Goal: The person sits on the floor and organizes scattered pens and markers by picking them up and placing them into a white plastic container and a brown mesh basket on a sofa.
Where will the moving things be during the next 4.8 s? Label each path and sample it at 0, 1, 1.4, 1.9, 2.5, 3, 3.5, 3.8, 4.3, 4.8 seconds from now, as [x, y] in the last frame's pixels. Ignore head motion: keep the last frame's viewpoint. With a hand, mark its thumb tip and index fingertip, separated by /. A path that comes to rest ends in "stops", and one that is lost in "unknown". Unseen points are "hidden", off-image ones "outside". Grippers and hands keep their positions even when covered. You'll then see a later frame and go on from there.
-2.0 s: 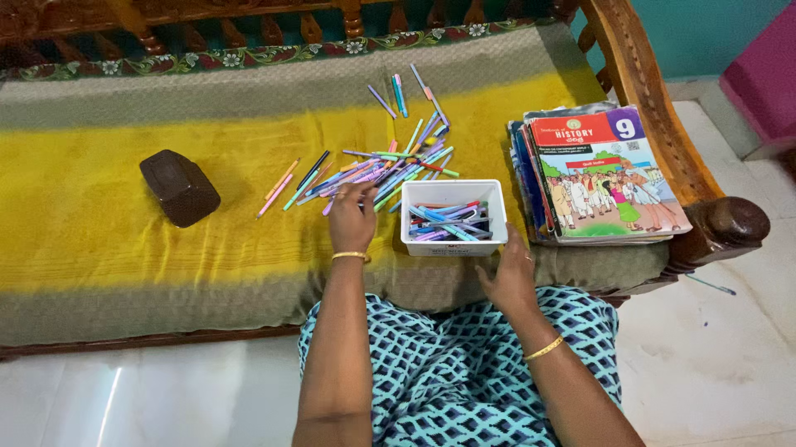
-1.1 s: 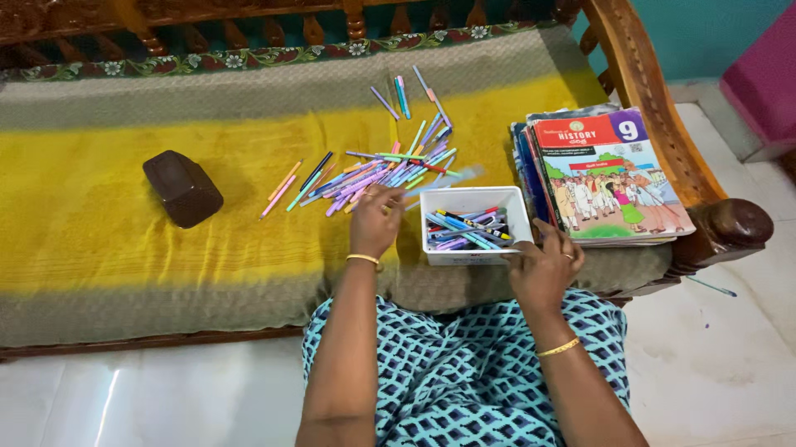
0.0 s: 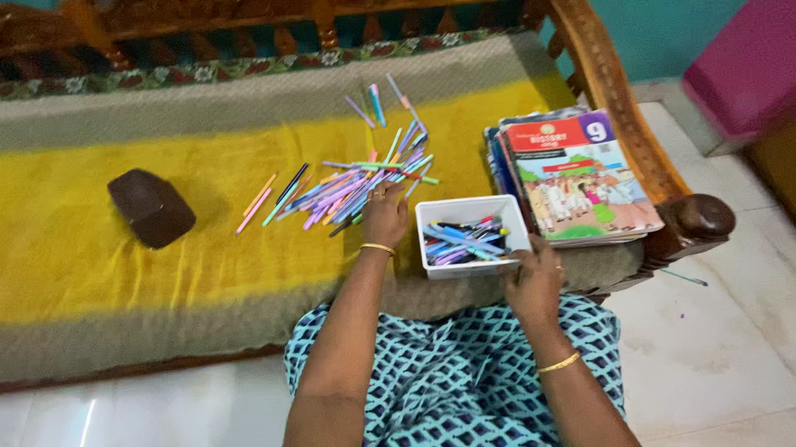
white plastic container: [473, 235] [460, 223] [463, 222] [457, 222] [448, 222] [440, 223] [436, 223] stops
lilac pen: hidden hidden hidden hidden [413, 184] [454, 214] hidden hidden hidden hidden
left hand: [407, 198]/[403, 183] [383, 200]/[383, 199] [426, 196]/[425, 191] [369, 224]/[367, 213] [397, 190]/[391, 185] [440, 247]/[446, 238] [430, 218]/[434, 206] [439, 235]/[442, 218] [439, 204]/[421, 186] [414, 226]/[414, 227]
right hand: [504, 269]/[513, 255] [488, 263]/[500, 235] [481, 261]/[518, 224] [481, 245]/[504, 203] [481, 195]/[478, 196] [477, 203]/[475, 203] [473, 206]/[472, 205] [472, 207]/[473, 205] [473, 208]/[473, 207] [478, 202]/[485, 191]

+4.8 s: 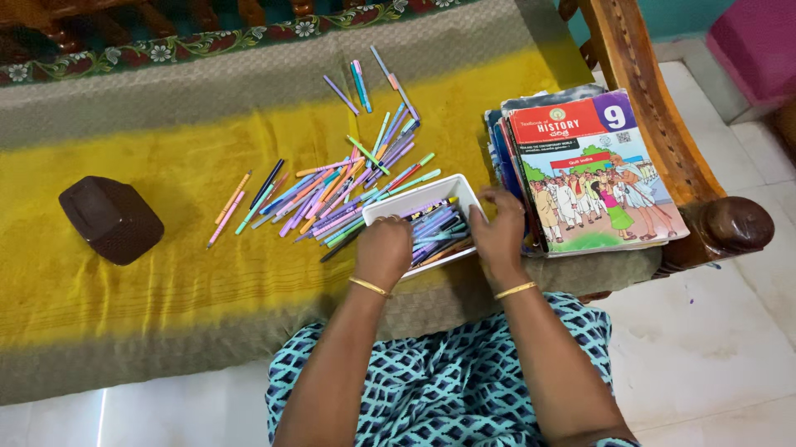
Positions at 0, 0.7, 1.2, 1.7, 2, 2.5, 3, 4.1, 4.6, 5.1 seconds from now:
white plastic container: [425, 225] [430, 226] [427, 227] [425, 231] [429, 230] [428, 230] [426, 231] [444, 224] stops
pink pen: hidden hidden hidden [373, 193] [406, 226] hidden hidden hidden hidden hidden
dark pen with green cap: [343, 243] [343, 243] [343, 243] [343, 243] [343, 243] [343, 243] [343, 243] [343, 243] [353, 222] [425, 254]
left hand: [402, 235]/[402, 236] [342, 208]/[349, 198] [336, 241]/[321, 226] [351, 211]/[348, 205] [351, 225]/[343, 221] [332, 222]/[328, 223] [366, 204]/[363, 207] [349, 242]/[332, 231] [339, 231]/[329, 225] [364, 216]/[349, 204]
right hand: [475, 207]/[483, 193] [424, 250]/[442, 254] [426, 251]/[442, 255] [429, 243]/[432, 229] [429, 245]/[432, 207] [429, 243]/[434, 227] [426, 244]/[431, 224] [441, 235]/[448, 227] [443, 233]/[449, 229] [438, 239]/[444, 225]

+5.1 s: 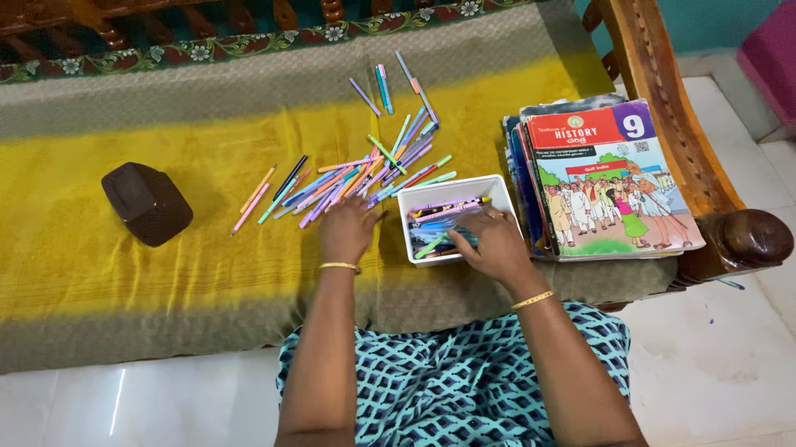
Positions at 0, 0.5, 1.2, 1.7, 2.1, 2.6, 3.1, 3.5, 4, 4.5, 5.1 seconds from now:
left hand: [382, 211]/[368, 199] [402, 211]/[401, 207] [388, 204]/[391, 190] [352, 218]/[353, 212] [365, 204]/[363, 206] [438, 243]/[451, 235] [369, 212]/[374, 197] [362, 217]/[347, 215] [390, 199]/[388, 187] [373, 209]/[369, 209] [392, 183]/[396, 173]
right hand: [452, 236]/[459, 223] [460, 222]/[472, 200] [460, 227]/[466, 223] [450, 240]/[458, 229] [459, 228]/[476, 188] [495, 215]/[508, 197] [462, 228]/[469, 203] [453, 234]/[458, 214] [476, 214]/[484, 190] [462, 237]/[466, 232] [454, 239]/[458, 234]

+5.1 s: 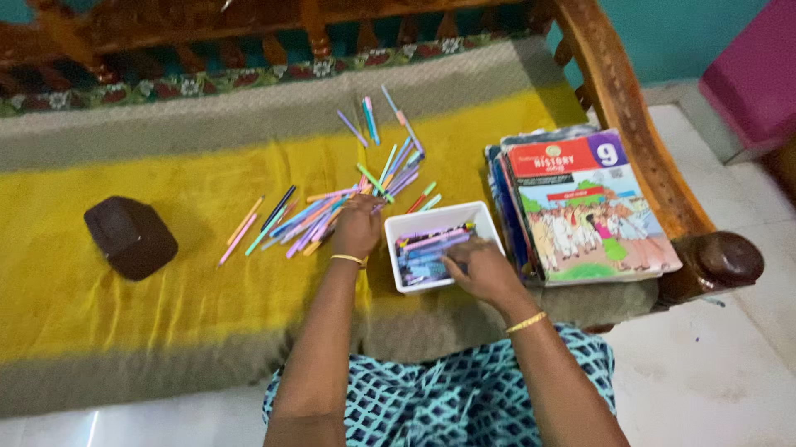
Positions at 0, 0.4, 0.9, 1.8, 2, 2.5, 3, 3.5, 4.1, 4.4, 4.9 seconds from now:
bright green pen: [374, 181] [365, 169] [344, 187] stops
left hand: [381, 208]/[385, 199] [412, 190]/[406, 163] [367, 232]/[368, 204] [347, 239]/[340, 236] [398, 232]/[387, 218] [344, 243]/[341, 241] [365, 228]/[363, 216] [351, 237]/[347, 239] [353, 242]/[350, 238] [353, 222]/[351, 218] [340, 258]/[323, 261]
right hand: [444, 263]/[447, 258] [446, 260]/[449, 256] [474, 232]/[476, 228] [486, 245]/[497, 233] [498, 224]/[513, 204] [446, 262]/[447, 256] [451, 250]/[455, 219] [445, 264]/[448, 252] [442, 263]/[445, 250] [447, 258]/[461, 214] [442, 266]/[445, 257]

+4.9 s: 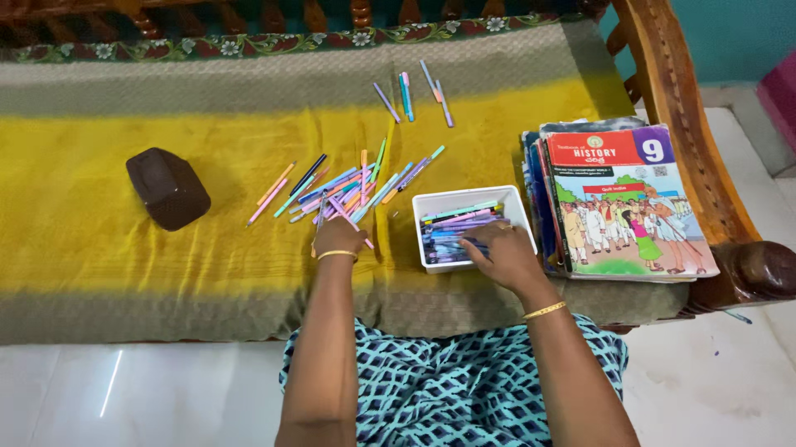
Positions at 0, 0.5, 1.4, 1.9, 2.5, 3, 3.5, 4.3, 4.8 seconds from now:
pink pen with orange cap: [363, 175] [363, 175] [363, 175] [363, 175] [363, 175] [363, 175] [363, 175] [429, 163] [446, 230]
left hand: [362, 230]/[346, 231] [422, 221]/[419, 206] [334, 230]/[321, 216] [406, 211]/[414, 201] [362, 221]/[344, 214] [475, 260]/[466, 232] [433, 221]/[440, 209] [407, 208]/[418, 195] [354, 225]/[342, 220]
right hand: [462, 245]/[465, 237] [460, 232]/[478, 192] [509, 212]/[526, 191] [507, 209]/[527, 187] [505, 215]/[520, 198] [495, 224]/[504, 217] [470, 231]/[476, 217] [466, 227]/[491, 188] [461, 241]/[465, 236]

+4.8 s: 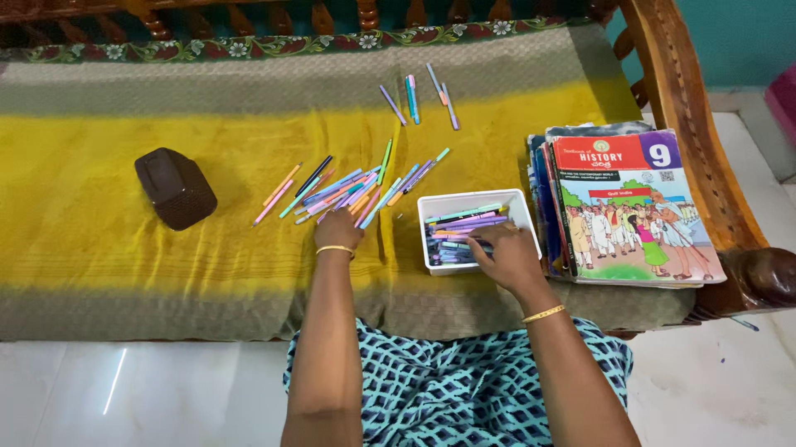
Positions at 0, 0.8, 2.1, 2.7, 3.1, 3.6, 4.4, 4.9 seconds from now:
gray pen with mint cap: [430, 168] [430, 168] [430, 168] [430, 168] [430, 168] [430, 168] [457, 186] [468, 171]
left hand: [361, 226]/[349, 221] [370, 220]/[360, 216] [380, 208]/[373, 205] [419, 205]/[415, 202] [386, 201]/[383, 199] [403, 202]/[400, 198] [426, 213]/[431, 197] [428, 203]/[437, 196]
right hand: [469, 243]/[473, 239] [467, 246]/[469, 240] [476, 238]/[491, 202] [467, 249]/[470, 235] [463, 248]/[465, 237] [495, 228]/[496, 216] [480, 245]/[482, 238] [494, 221]/[520, 188]

